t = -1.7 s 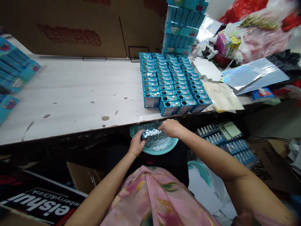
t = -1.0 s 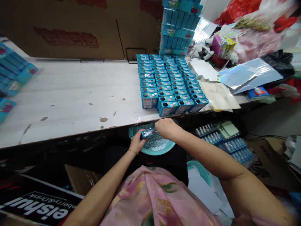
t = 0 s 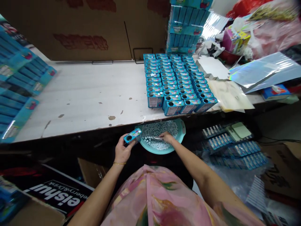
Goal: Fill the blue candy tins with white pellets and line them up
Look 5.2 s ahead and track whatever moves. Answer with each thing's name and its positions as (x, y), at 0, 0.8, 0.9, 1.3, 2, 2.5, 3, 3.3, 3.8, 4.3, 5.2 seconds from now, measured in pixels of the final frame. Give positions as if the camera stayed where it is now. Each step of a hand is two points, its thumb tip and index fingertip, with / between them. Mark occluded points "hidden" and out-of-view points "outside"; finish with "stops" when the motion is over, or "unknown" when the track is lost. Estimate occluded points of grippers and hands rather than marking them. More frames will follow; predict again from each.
metal scoop: (153, 138) (159, 132) (165, 130) (170, 135) (163, 137) (166, 139) (164, 140) (163, 140) (161, 135) (155, 139) (157, 132)
blue candy tin: (133, 136) (146, 134) (145, 134) (154, 108) (156, 104) stops
blue candy tin: hidden hidden hidden hidden hidden outside (6, 225) (16, 220) (122, 176) (129, 155) (149, 134)
left hand: (135, 141)/(130, 134) (145, 139)/(145, 131) (142, 140)/(143, 131) (152, 114)/(150, 105) (18, 176)/outside outside (19, 223)/outside outside/(8, 194) (118, 184)/(121, 158) (126, 158)/(124, 147) (151, 138)/(151, 131)
right hand: (161, 138)/(158, 137) (171, 132)/(167, 133) (178, 131)/(172, 130) (181, 137)/(174, 136) (169, 140)/(165, 139) (169, 140)/(169, 140) (169, 140)/(168, 140) (168, 141)/(165, 140) (167, 137)/(166, 137) (163, 141)/(159, 140) (165, 128)/(163, 127)

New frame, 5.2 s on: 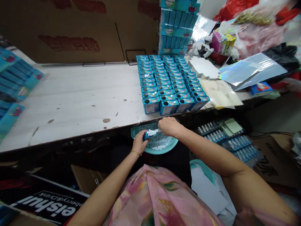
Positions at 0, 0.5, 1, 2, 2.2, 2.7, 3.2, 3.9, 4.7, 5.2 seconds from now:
metal scoop: (154, 132) (164, 127) (159, 133) (157, 131) (154, 132) (162, 132) (154, 137) (155, 132) (157, 132) (156, 140)
blue candy tin: (146, 135) (141, 135) (133, 139) (145, 134) (147, 134) (150, 134) (133, 138) (142, 135) (136, 136) (135, 134)
left hand: (148, 139)/(148, 132) (142, 139)/(138, 133) (135, 142)/(129, 136) (146, 137)/(145, 130) (148, 138)/(148, 131) (149, 137)/(149, 130) (134, 141)/(129, 135) (144, 138)/(143, 131) (137, 140)/(133, 134) (137, 139)/(132, 133)
right hand: (162, 127)/(159, 126) (173, 128)/(169, 128) (161, 137)/(159, 136) (166, 130)/(161, 130) (162, 128)/(159, 128) (171, 131)/(166, 132) (161, 139)/(158, 139) (167, 131)/(162, 132) (164, 135)/(162, 135) (165, 140)/(161, 139)

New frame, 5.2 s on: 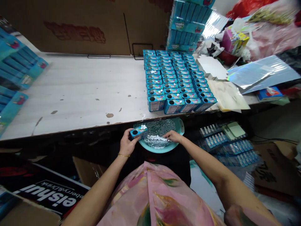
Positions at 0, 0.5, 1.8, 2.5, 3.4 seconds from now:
metal scoop: (158, 138) (155, 131) (155, 140) (156, 130) (166, 120)
blue candy tin: (138, 131) (146, 133) (139, 133) (145, 133) (144, 125)
left hand: (140, 137)/(135, 130) (147, 136)/(147, 129) (139, 137)/(136, 131) (146, 136)/(144, 130) (145, 130)/(140, 122)
right hand: (167, 140)/(162, 138) (165, 130)/(161, 130) (163, 141)/(160, 141) (166, 129)/(164, 131) (180, 124)/(173, 121)

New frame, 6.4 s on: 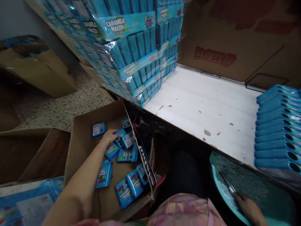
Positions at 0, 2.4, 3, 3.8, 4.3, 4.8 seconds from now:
metal scoop: (230, 187) (231, 173) (232, 182) (270, 198) (273, 194) hidden
blue candy tin: (119, 134) (217, 180) (213, 177) (234, 172) (230, 170) (223, 167)
left hand: (123, 133)/(121, 131) (222, 187)/(211, 168) (216, 176)/(207, 163) (230, 169)/(229, 166) (227, 167)/(224, 164) (218, 165)/(216, 161)
right hand: (235, 192)/(232, 195) (240, 176)/(236, 174) (238, 192)/(228, 184) (297, 218)/(276, 205) (295, 203)/(281, 192) unknown

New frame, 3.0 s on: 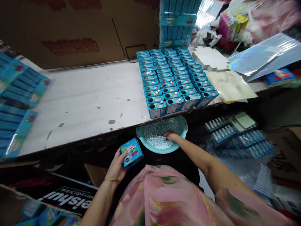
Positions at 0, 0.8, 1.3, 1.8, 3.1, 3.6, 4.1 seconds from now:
metal scoop: (163, 136) (163, 133) (157, 131) hidden (159, 131) (160, 137) (164, 134)
blue candy tin: (132, 153) (147, 133) (148, 133) (142, 136) (146, 134) (142, 136) (143, 134)
left hand: (129, 151)/(125, 145) (143, 135)/(144, 132) (143, 133)/(143, 132) (136, 139)/(136, 136) (141, 138)/(141, 134) (137, 142)/(137, 137) (138, 139)/(138, 135)
right hand: (167, 139)/(162, 138) (173, 132)/(167, 133) (164, 127)/(162, 126) unknown

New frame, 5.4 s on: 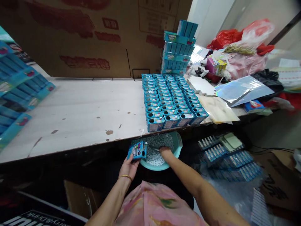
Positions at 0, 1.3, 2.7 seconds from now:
blue candy tin: (138, 150) (142, 147) (133, 118)
left hand: (133, 155)/(132, 150) (137, 151)/(138, 147) (126, 120)/(127, 119)
right hand: (162, 151)/(160, 151) (162, 143)/(158, 144) (168, 153)/(163, 153)

